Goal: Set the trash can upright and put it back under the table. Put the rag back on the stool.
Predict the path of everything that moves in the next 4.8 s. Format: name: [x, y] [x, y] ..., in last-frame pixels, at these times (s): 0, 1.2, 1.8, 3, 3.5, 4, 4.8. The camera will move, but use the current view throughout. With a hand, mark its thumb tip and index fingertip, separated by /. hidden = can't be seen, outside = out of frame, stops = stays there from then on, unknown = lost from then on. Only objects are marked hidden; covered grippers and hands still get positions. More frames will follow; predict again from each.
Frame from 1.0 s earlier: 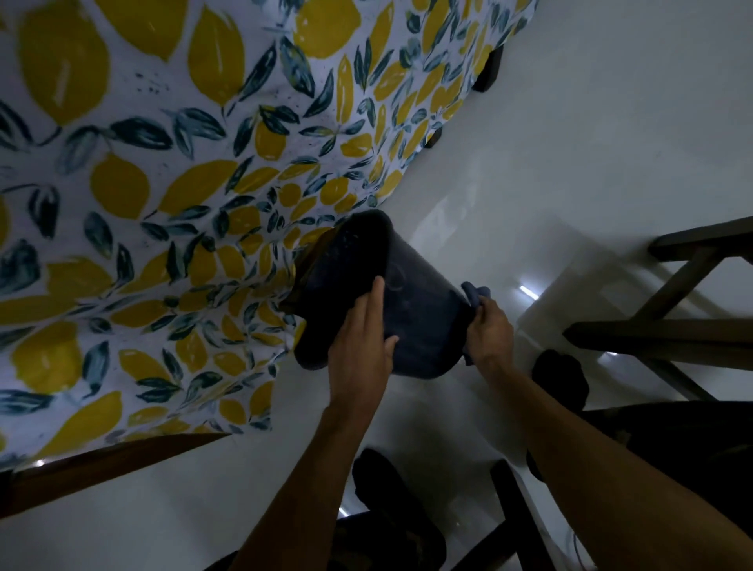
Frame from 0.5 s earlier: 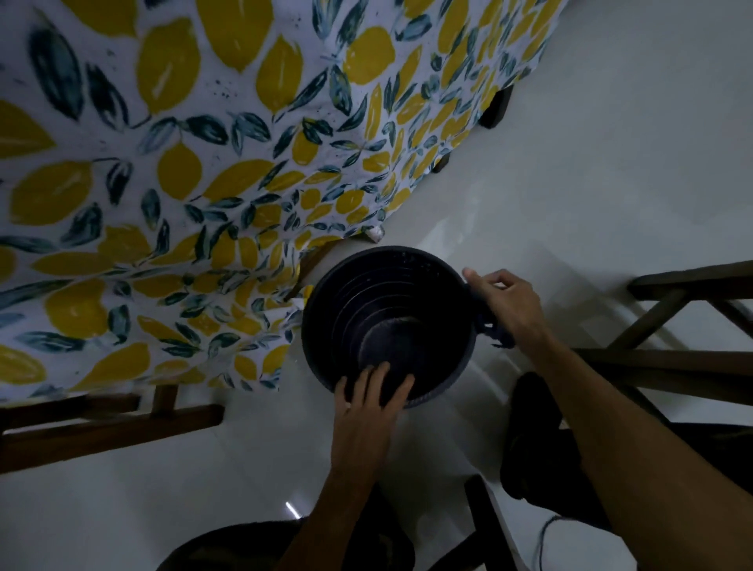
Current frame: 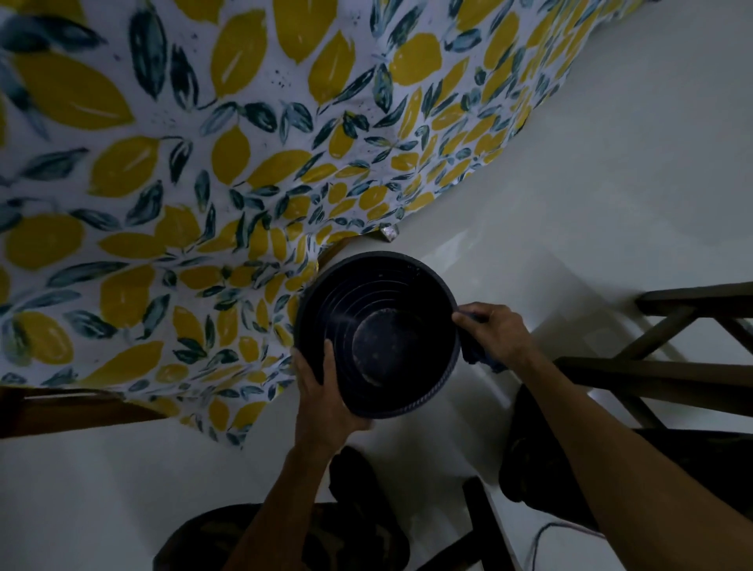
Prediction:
black plastic trash can: [376, 334] [371, 311] stops
blue rag: [475, 344] [433, 290] [431, 343] hidden outside outside outside
left hand: [380, 424]/[323, 341] [380, 358]/[310, 256] outside/[222, 239] unknown
right hand: [455, 314]/[452, 314] [418, 308]/[428, 285] [401, 354]/[457, 349] unknown

